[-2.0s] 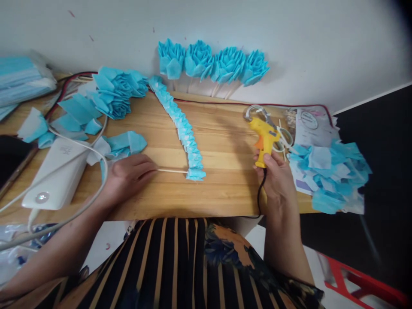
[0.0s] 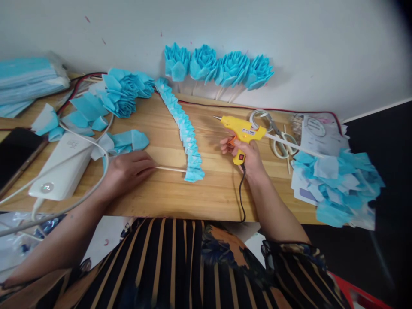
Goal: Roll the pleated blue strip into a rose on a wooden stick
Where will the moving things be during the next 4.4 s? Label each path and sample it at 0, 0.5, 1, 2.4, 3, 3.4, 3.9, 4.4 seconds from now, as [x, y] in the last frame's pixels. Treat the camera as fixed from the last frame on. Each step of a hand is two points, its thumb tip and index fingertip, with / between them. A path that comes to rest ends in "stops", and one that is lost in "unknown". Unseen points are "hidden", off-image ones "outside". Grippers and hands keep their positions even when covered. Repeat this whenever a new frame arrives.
yellow hot glue gun: [244, 130] [244, 130] [245, 130] [240, 140] [231, 143] [231, 142] [236, 138] [240, 135]
right hand: [231, 140]/[226, 136] [232, 140]/[226, 136] [232, 139]/[227, 135] [246, 150]/[217, 141] [236, 153]/[209, 146] [236, 151]/[209, 143] [241, 145]/[218, 142] [243, 140]/[219, 133]

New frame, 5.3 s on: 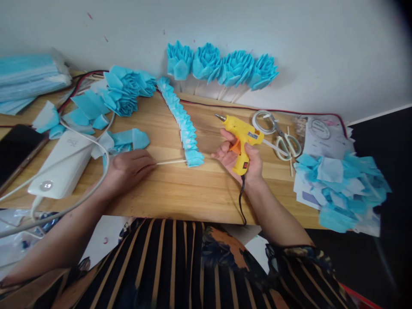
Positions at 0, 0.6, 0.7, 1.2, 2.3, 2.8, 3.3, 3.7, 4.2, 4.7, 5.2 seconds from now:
yellow hot glue gun: [245, 133] [246, 132] [247, 132] [249, 131] [236, 134] [231, 151] [227, 158] [226, 158] [228, 160] [228, 161] [231, 162]
pleated blue strip: [183, 120] [183, 119] [183, 118] [183, 119] [189, 134] stops
thin wooden stick: [169, 161] [170, 158] [170, 157] [169, 156] [171, 165] [171, 169] stops
left hand: [155, 164]/[154, 167] [155, 161]/[152, 165] [154, 160]/[152, 163] [152, 158]/[154, 158] [154, 166]/[156, 169] stops
right hand: [245, 140]/[225, 134] [245, 140]/[226, 132] [246, 140]/[226, 131] [248, 137]/[228, 133] [223, 146]/[221, 148] [226, 159]/[220, 167] [222, 166]/[221, 176] [221, 166]/[223, 176] [224, 169]/[226, 178] [223, 171]/[227, 179] [227, 171]/[228, 179]

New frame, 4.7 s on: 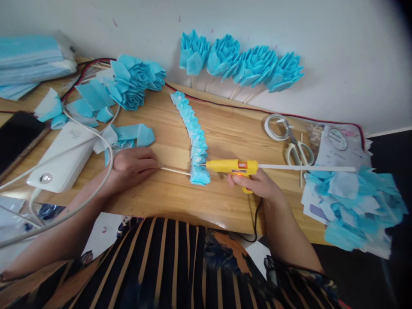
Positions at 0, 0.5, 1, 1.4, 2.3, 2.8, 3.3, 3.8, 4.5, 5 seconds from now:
yellow hot glue gun: [236, 167] [239, 169] [239, 164] [238, 163] [236, 163] [234, 163] [252, 158] [251, 152] [241, 138] [256, 137]
thin wooden stick: [174, 171] [174, 171] [174, 171] [174, 170] [174, 171] [174, 170] [175, 169] [174, 158] stops
left hand: [158, 166]/[160, 168] [159, 166]/[161, 169] [159, 166]/[161, 168] [159, 166]/[161, 168] [159, 167]/[162, 168] [159, 166]/[161, 169] [159, 165]/[159, 168] [159, 157]/[158, 157] [160, 149]/[159, 151] [161, 150]/[161, 152]
right hand: [231, 177]/[232, 185] [234, 178]/[233, 185] [233, 174]/[230, 182] [232, 173]/[231, 182] [230, 173]/[230, 182] [227, 173]/[230, 182] [246, 166]/[234, 167] [245, 158]/[237, 165] [238, 144]/[226, 150] [256, 141]/[238, 147]

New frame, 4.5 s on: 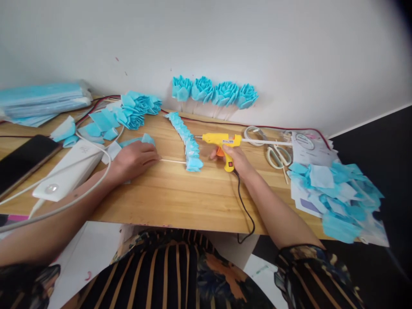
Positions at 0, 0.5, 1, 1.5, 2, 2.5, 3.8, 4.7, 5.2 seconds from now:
yellow hot glue gun: [224, 141] [235, 138] [234, 139] [233, 137] [235, 137] [234, 137] [228, 144] [228, 141] [232, 136]
right hand: [222, 144]/[215, 153] [235, 141]/[224, 149] [236, 139]/[225, 150] [236, 136]/[225, 144] [238, 134]/[225, 141] [236, 136]/[225, 142] [227, 147]/[220, 159] [230, 138]/[218, 151] [226, 147]/[222, 145]

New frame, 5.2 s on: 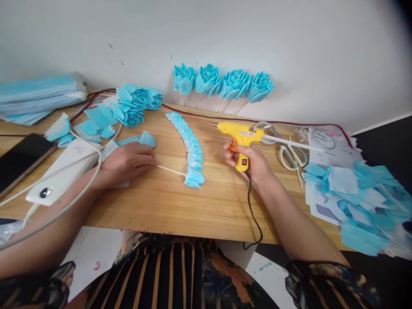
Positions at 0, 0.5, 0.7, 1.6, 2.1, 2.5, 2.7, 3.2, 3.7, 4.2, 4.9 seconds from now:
yellow hot glue gun: [241, 135] [232, 142] [232, 142] [231, 145] [229, 149] [228, 151] [227, 151] [227, 152] [226, 151] [227, 152] [231, 145]
right hand: [233, 147]/[228, 145] [224, 153]/[219, 156] [224, 151]/[221, 157] [227, 151]/[223, 163] [225, 157]/[224, 169] [223, 158]/[224, 172] [222, 159]/[225, 172] [221, 158]/[224, 172] [220, 159]/[226, 173] [220, 160]/[228, 173] [228, 150]/[220, 162]

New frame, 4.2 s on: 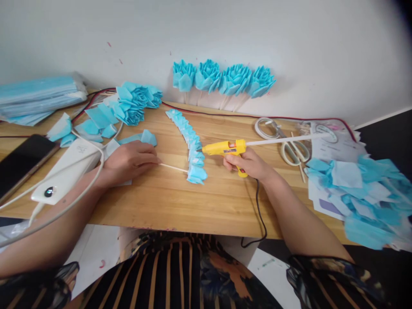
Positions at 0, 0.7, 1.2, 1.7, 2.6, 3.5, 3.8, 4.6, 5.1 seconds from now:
yellow hot glue gun: [229, 149] [232, 141] [227, 146] [225, 147] [224, 147] [226, 152] [230, 147] [236, 135] [237, 135]
right hand: [222, 157]/[230, 170] [230, 146]/[221, 159] [221, 152]/[221, 166] [219, 154]/[223, 168] [217, 154]/[225, 168] [219, 160]/[220, 159] [223, 155]/[222, 157] [236, 135]/[224, 145] [239, 134]/[224, 148]

